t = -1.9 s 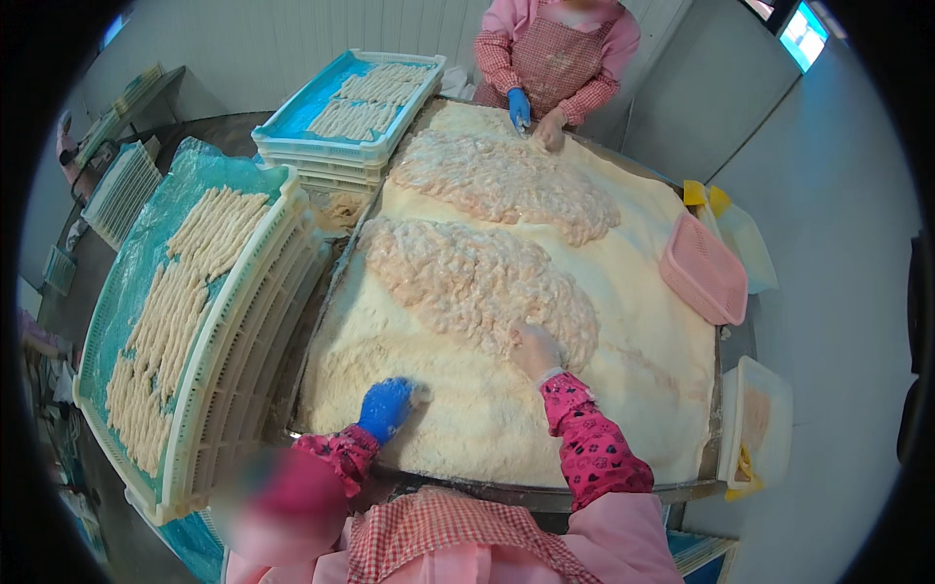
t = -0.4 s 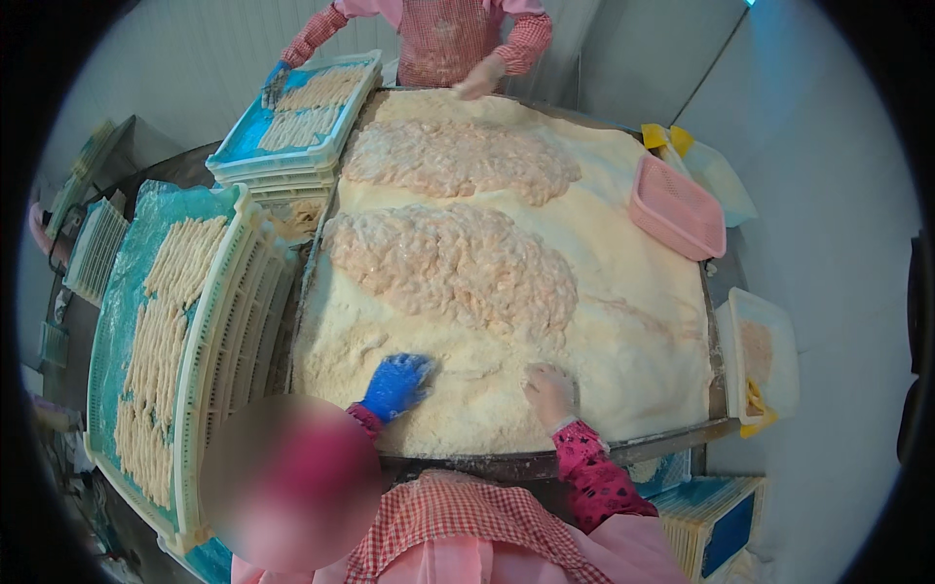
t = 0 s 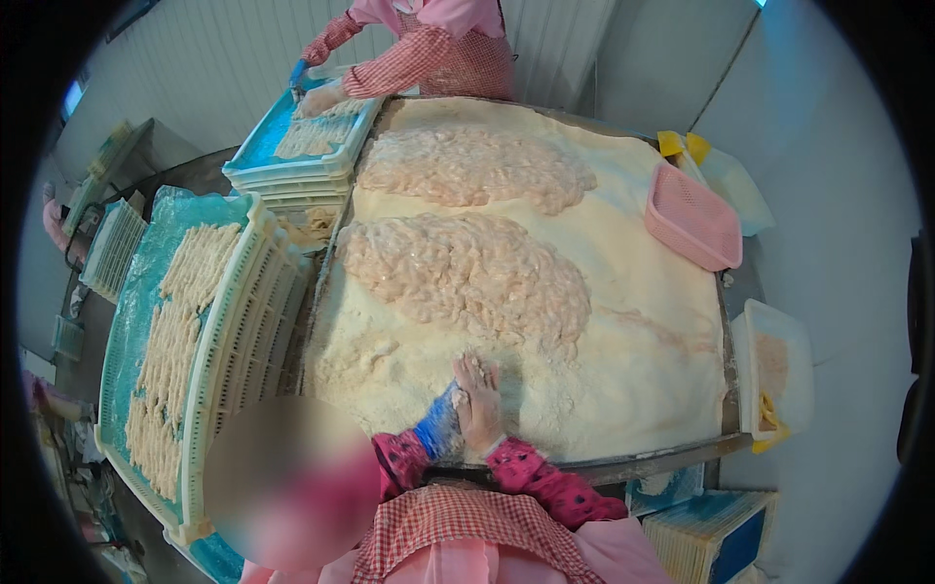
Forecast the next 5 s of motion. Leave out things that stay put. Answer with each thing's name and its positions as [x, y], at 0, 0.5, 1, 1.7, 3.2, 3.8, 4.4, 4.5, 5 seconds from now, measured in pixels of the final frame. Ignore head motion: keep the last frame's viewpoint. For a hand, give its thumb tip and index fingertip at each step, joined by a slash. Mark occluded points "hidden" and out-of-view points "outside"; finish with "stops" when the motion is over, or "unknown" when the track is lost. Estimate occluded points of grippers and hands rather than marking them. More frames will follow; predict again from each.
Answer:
floured chicken strip: [466, 391] [366, 368] [153, 321] [141, 397] hidden hidden hidden hidden hidden
floured chicken strip: hidden hidden hidden hidden [453, 386] [370, 387] [173, 246] [175, 258] hidden
left hand: [468, 398]/[477, 376] [331, 341]/[359, 323] [130, 311]/[136, 312] [119, 404]/[112, 402] [444, 376]/[459, 347] [333, 338]/[370, 342] [154, 217]/[158, 220] [152, 218]/[158, 215] [402, 398]/[411, 342]
right hand: [469, 386]/[475, 354] [486, 335]/[484, 310] [493, 333]/[490, 318] [508, 337]/[509, 324] [451, 381]/[449, 346] [487, 305]/[485, 295] [503, 312]/[503, 302] [509, 308]/[510, 300] [472, 406]/[473, 378]

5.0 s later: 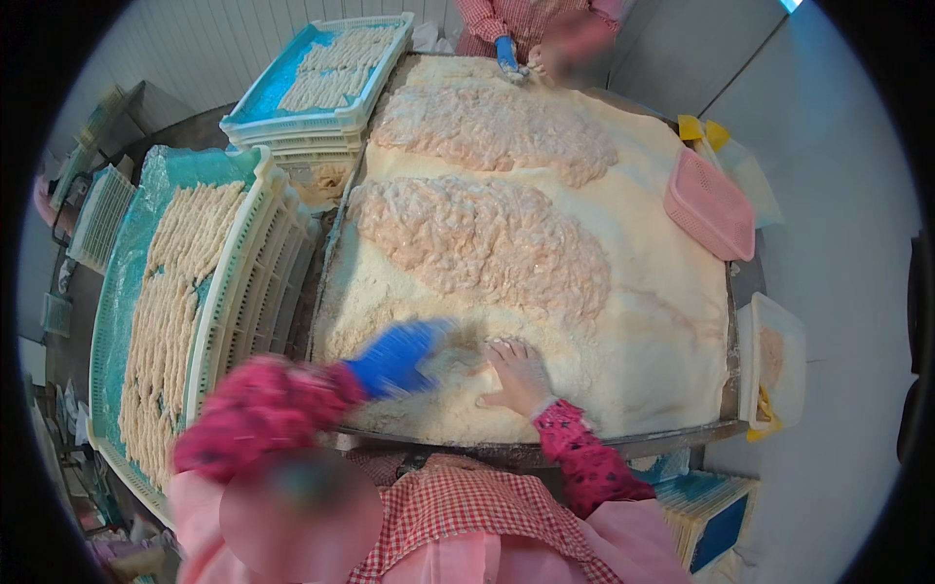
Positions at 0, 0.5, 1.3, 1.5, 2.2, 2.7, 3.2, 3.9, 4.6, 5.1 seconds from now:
floured chicken strip: hidden [486, 344] [216, 208] [119, 204] [186, 200] hidden hidden hidden hidden hidden
floured chicken strip: hidden hidden hidden hidden [491, 368] [498, 368] [505, 369] [435, 371] [125, 390] hidden
floured chicken strip: hidden hidden hidden hidden hidden hidden hidden hidden [527, 235] [491, 389]
left hand: [435, 373]/[446, 316] [485, 354]/[486, 341] [203, 186]/[228, 185] [134, 206]/[144, 203] [199, 208]/[200, 188] [421, 337]/[422, 311] [490, 384]/[497, 356] [420, 349]/[441, 341] [108, 405]/[104, 399] [409, 399]/[401, 380]
right hand: [496, 379]/[499, 352] [535, 364]/[541, 340] [501, 253]/[505, 242] [494, 261]/[498, 245] [530, 358]/[530, 343] [527, 371]/[527, 354] [557, 386]/[558, 371] [465, 311]/[472, 279] [523, 245]/[522, 239] [550, 383]/[555, 359]

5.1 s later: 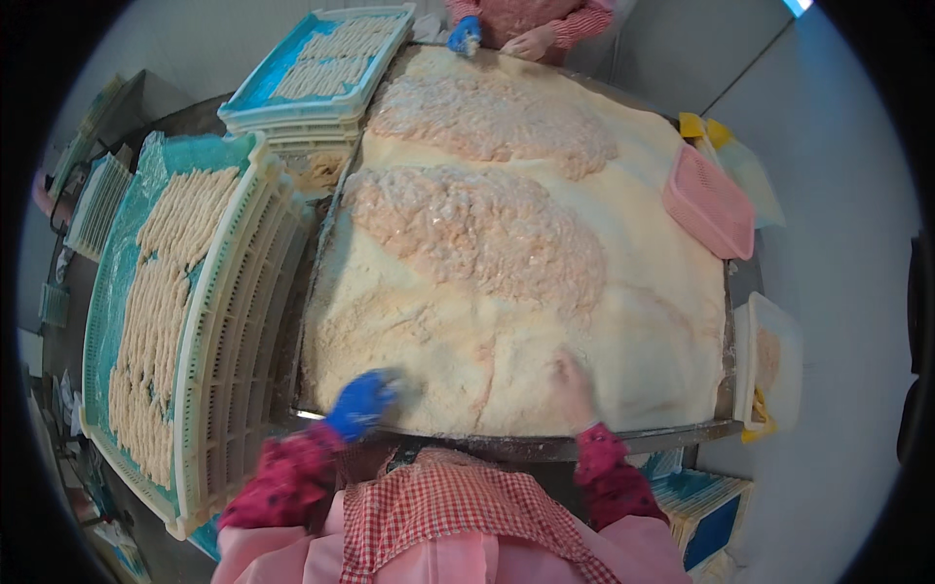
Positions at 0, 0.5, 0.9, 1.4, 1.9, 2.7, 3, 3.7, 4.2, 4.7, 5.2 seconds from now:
floured chicken strip: [485, 380] [506, 378] [480, 371] [442, 382] [137, 301] hidden hidden hidden hidden hidden hidden
floured chicken strip: hidden hidden hidden hidden hidden [485, 350] [485, 350] [452, 353] [446, 361] [355, 363] [114, 389]
left hand: [401, 387]/[396, 367] [481, 385]/[489, 359] [477, 378]/[485, 354] [423, 353]/[446, 344] [122, 281]/[129, 279] [300, 390]/[298, 343] [379, 347]/[381, 334] [410, 343]/[427, 328] [424, 377]/[419, 337] [306, 344]/[331, 324] [93, 389]/[97, 385]
right hand: [544, 377]/[551, 353] [531, 390]/[537, 353] [554, 363]/[552, 344] [446, 320]/[435, 302] [419, 334]/[411, 312] [507, 342]/[506, 319] [507, 334]/[507, 316] [464, 367]/[463, 347] [437, 364]/[428, 329] [394, 304]/[394, 269] [435, 241]/[437, 236]

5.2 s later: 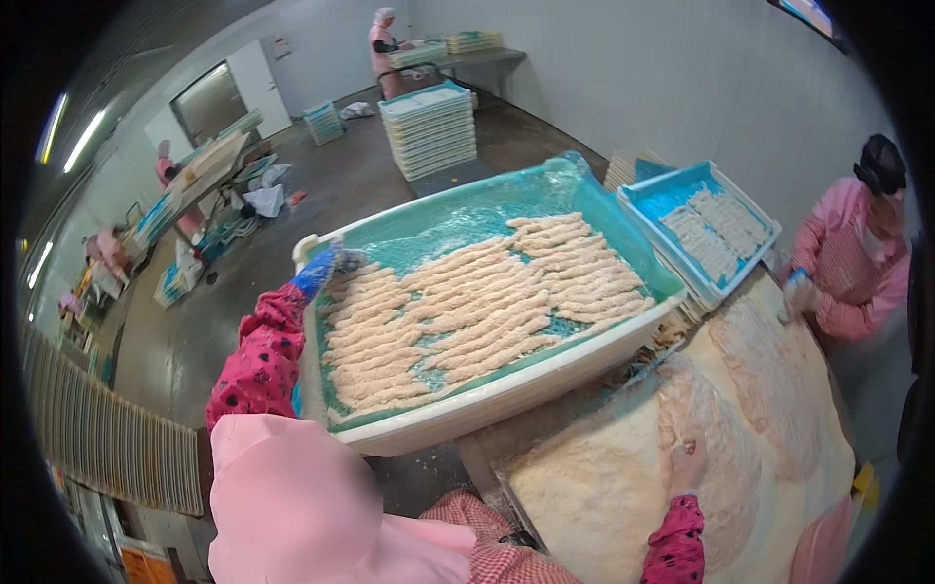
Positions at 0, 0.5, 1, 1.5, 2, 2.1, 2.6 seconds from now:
floured chicken strip: hidden [601, 514] [640, 512] [611, 518] [602, 521] [609, 533] [612, 530]
left hand: [328, 240]/[333, 241] [520, 428]/[531, 404] [631, 512]/[639, 502] [614, 502]/[623, 503] [603, 495]/[626, 500] [616, 514]/[638, 506] [610, 522]/[621, 510]
right hand: [680, 447]/[685, 445] [635, 548]/[645, 535] [657, 560]/[671, 546] [631, 556]/[644, 545] [607, 547]/[610, 537] [620, 542]/[629, 527] [610, 532]/[639, 501]

